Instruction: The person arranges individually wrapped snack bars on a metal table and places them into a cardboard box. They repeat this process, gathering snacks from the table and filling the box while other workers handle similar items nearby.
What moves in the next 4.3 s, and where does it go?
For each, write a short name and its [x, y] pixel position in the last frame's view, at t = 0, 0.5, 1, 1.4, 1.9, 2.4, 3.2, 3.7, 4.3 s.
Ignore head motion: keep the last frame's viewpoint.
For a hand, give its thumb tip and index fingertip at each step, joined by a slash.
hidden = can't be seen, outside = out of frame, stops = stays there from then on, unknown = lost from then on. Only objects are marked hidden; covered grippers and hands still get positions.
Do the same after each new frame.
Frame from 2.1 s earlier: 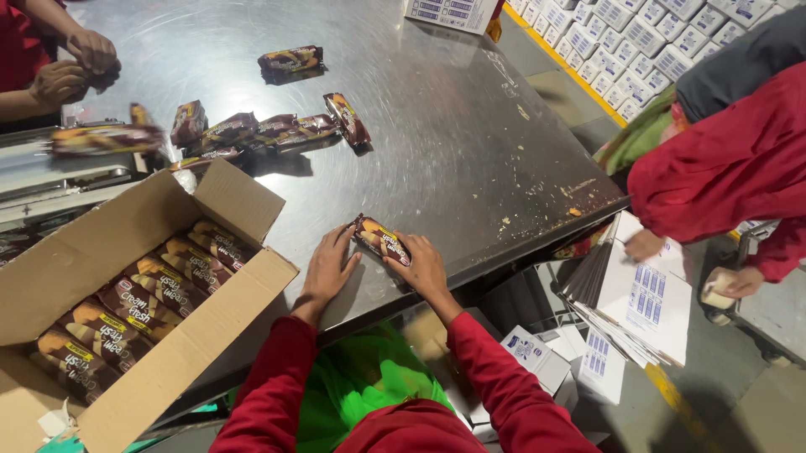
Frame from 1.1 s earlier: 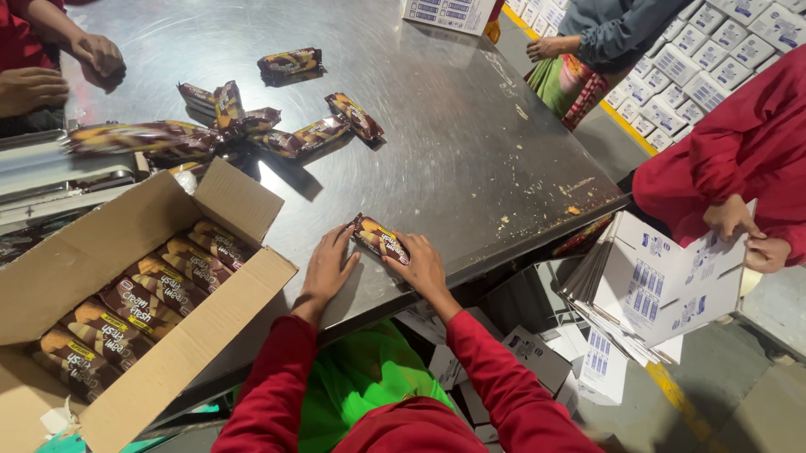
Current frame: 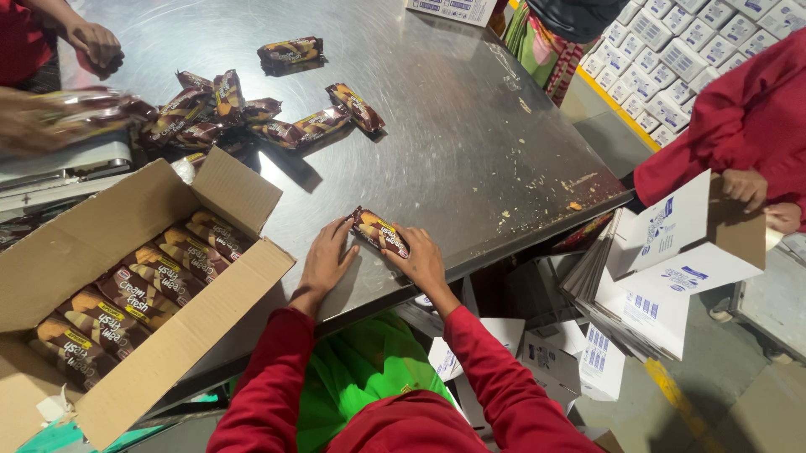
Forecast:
brown wrapped snack bar: [380, 234] [381, 234] [410, 210] [425, 166] [399, 155] [403, 225] [397, 238] stops
row of brown wrapped snack bars: hidden [349, 164] [349, 164] [349, 164] [359, 174] [354, 247] [344, 250] [350, 253] [357, 256]
brown wrapped snack bar: hidden hidden hidden hidden [363, 117] [363, 117] [378, 139] [441, 188] [448, 215]
left hand: [357, 247]/[349, 219] [356, 248]/[349, 219] [334, 200]/[298, 172] [328, 185]/[297, 160] [365, 209]/[344, 182] [349, 277]/[321, 246] [342, 272]/[313, 248] [345, 271]/[312, 246] [348, 263]/[322, 231]
right hand: [384, 253]/[394, 224] [384, 254]/[394, 224] [404, 236]/[422, 207] [413, 187]/[434, 171] [368, 185]/[396, 156] [381, 259]/[406, 221] [365, 166]/[364, 139] [431, 215]/[428, 196] [445, 216]/[448, 194]

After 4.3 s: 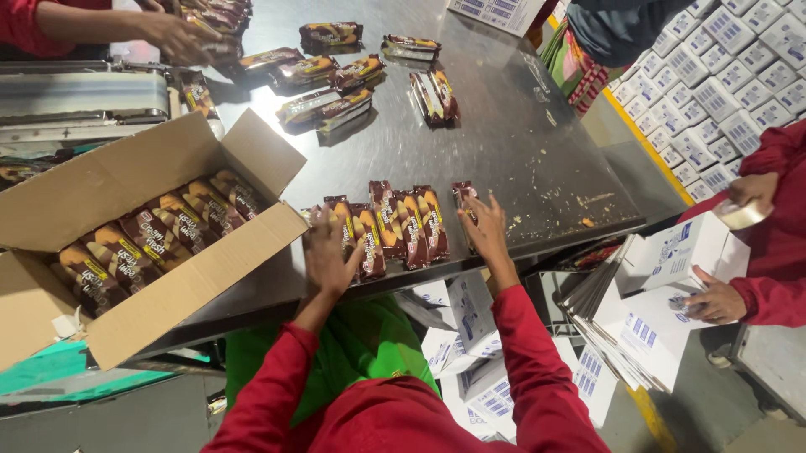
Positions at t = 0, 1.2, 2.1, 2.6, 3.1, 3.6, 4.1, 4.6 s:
brown wrapped snack bar: [412, 229] [414, 219] [405, 226] [401, 226] [408, 228] [430, 223] hidden hidden
row of brown wrapped snack bars: [378, 234] [377, 228] [371, 234] [368, 234] [372, 234] [392, 225] [296, 153] [122, 216]
left hand: [364, 244]/[343, 210] [399, 255]/[378, 200] [372, 248]/[342, 208] [366, 243]/[338, 204] [321, 249]/[282, 227] [354, 240]/[311, 218] [238, 197]/[135, 187] [87, 259]/outside
right hand: [462, 214]/[467, 193] [389, 196]/[388, 190] [397, 227]/[427, 195] [391, 245]/[405, 207] [419, 219]/[451, 191] [433, 227]/[461, 205] [380, 152]/[432, 118] [210, 181]/[229, 140]

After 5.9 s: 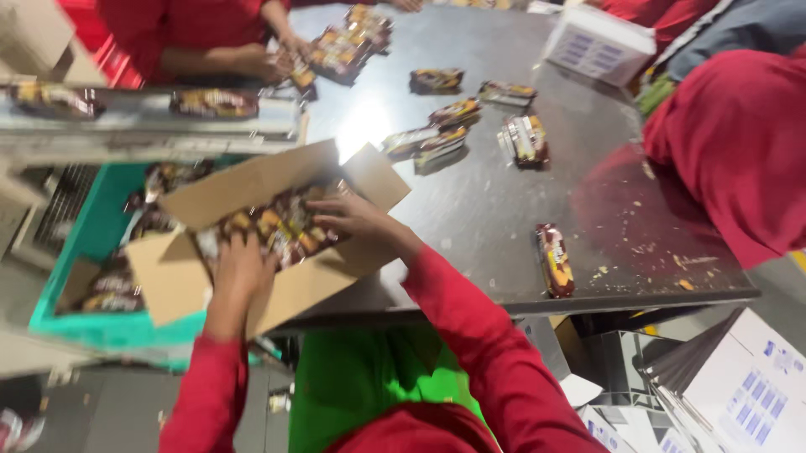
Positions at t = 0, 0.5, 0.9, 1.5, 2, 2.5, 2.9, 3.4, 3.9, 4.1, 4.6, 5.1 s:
row of brown wrapped snack bars: [277, 229] [291, 243] stops
row of brown wrapped snack bars: [435, 136] [435, 136] [450, 142] [473, 141] [470, 220] [477, 246] [462, 235] [461, 234] [486, 259] [482, 268] [468, 263] [485, 247]
brown wrapped snack bar: [554, 259] [515, 240] [451, 290] [451, 290] [447, 288] hidden hidden hidden hidden hidden hidden hidden
brown wrapped snack bar: [534, 140] [534, 140] [534, 140] [534, 140] [534, 140] [534, 140] [534, 140] [534, 140] [534, 140] [534, 140] [534, 140] [559, 151]
left hand: [282, 252]/[255, 221] [468, 248]/[449, 212] [458, 253]/[434, 221] [461, 248]/[438, 213] [451, 246]/[433, 216] [475, 280]/[435, 248] [456, 283]/[433, 247] [441, 276]/[418, 243] [474, 283]/[470, 244] [483, 280]/[470, 247] [465, 288]/[452, 246] [473, 282]/[461, 242]
right hand: [319, 221]/[311, 205] [507, 236]/[525, 223] [429, 153]/[450, 135] [452, 145]/[463, 135] [466, 209]/[481, 204] [523, 242]/[558, 243] [486, 219]/[489, 200] [452, 231]/[476, 207] [491, 270]/[520, 248] [492, 277]/[515, 255] [503, 234]/[512, 228] [514, 175]/[533, 152]

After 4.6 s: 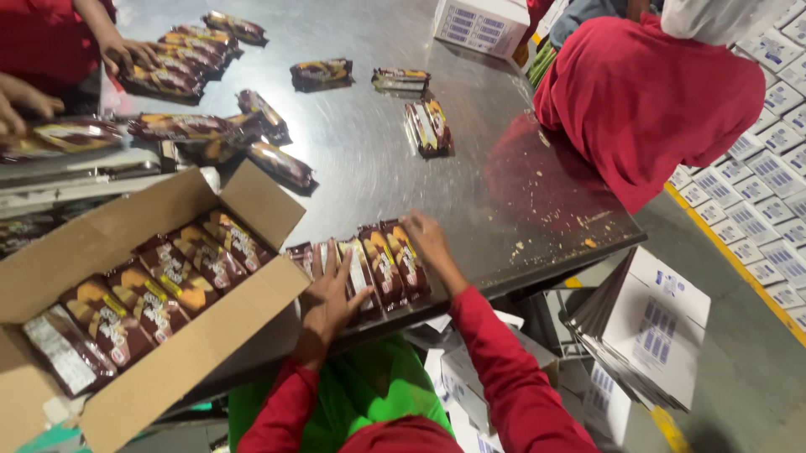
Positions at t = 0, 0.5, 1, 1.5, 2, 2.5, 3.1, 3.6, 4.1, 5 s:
open cardboard box of snack bars: [149, 299] [149, 299] [149, 299] [149, 299] [149, 299] [149, 299] [149, 299] [149, 299] [154, 277] [337, 273]
row of brown wrapped snack bars: [361, 271] [367, 268] [376, 261] [370, 274] [364, 273] [405, 264] [110, 269] [157, 289] [161, 273] [334, 273]
brown wrapped snack bar: [437, 126] [443, 128] [479, 182] [450, 254] [450, 254] [450, 254] [450, 254] [450, 254] [450, 254] hidden
left hand: [371, 289]/[348, 248] [378, 280]/[360, 240] [388, 267]/[368, 229] [377, 290]/[355, 252] [323, 285]/[286, 282] [363, 291]/[313, 278] [62, 332]/outside [132, 308]/[94, 280] [117, 289]/[89, 267] [283, 296]/[252, 271]
right hand: [404, 220]/[414, 210] [407, 154]/[421, 127] [450, 231]/[457, 208] [423, 305]/[433, 280] [402, 260]/[426, 243] [445, 275]/[494, 247] [199, 228]/[238, 187] [169, 246]/[154, 219] [230, 242]/[223, 209] [460, 321]/[485, 303]

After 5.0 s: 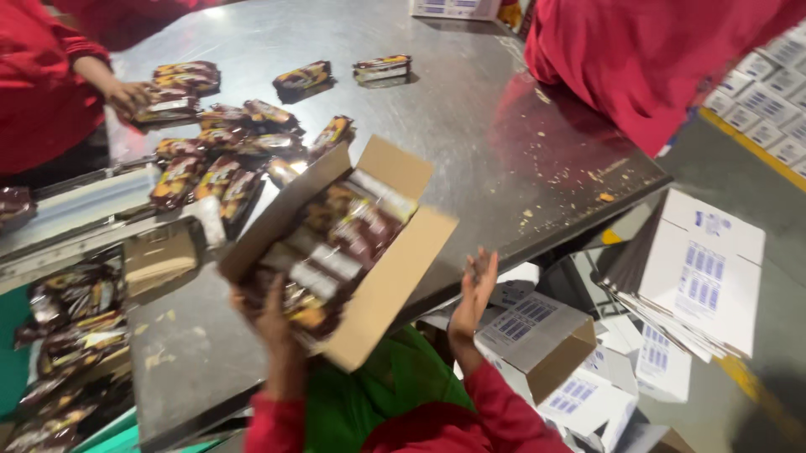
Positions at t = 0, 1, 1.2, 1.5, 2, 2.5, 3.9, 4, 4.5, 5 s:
open cardboard box of snack bars: [338, 252] [451, 60] stops
empty white cardboard box: [531, 340] [531, 340] [531, 340] [540, 303] [509, 334] [726, 162] [312, 232] [311, 234] [288, 234] [285, 254]
row of brown wrapped snack bars: [334, 252] [448, 53] stops
left hand: [287, 283]/[253, 264] outside [431, 320]/[439, 303] [411, 281]/[403, 255] [411, 291]/[401, 267] [403, 288]/[386, 257] [209, 277]/[200, 273] [206, 283]/[200, 282] [193, 286]/[182, 282] [198, 225]/[170, 210]
right hand: [467, 274]/[491, 252] [588, 306]/[623, 304] [593, 378]/[617, 383] [523, 353]/[532, 357] [533, 323]/[529, 326] [599, 263]/[606, 254] [390, 161]/[395, 163] [393, 171]/[392, 179] [386, 159]/[390, 163] [334, 273]/[307, 243]

